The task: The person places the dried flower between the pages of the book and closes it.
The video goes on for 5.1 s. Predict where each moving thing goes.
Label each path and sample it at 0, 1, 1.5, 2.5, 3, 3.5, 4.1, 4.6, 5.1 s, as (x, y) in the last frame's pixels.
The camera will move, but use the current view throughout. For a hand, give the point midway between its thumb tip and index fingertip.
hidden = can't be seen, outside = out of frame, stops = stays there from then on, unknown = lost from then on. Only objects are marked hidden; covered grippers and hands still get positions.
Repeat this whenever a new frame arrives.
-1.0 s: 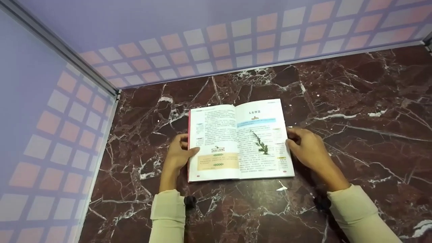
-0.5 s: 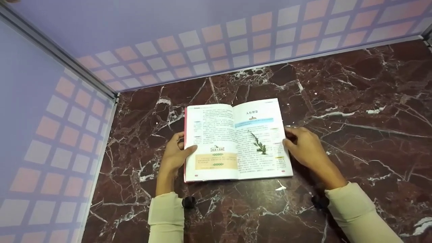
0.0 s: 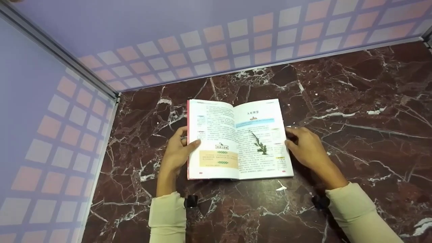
paperback book with red and white cover: (239, 140) (252, 138) (259, 138) (260, 137) (259, 138) stops
left hand: (195, 131) (224, 124) (240, 124) (271, 117) (277, 121) unknown

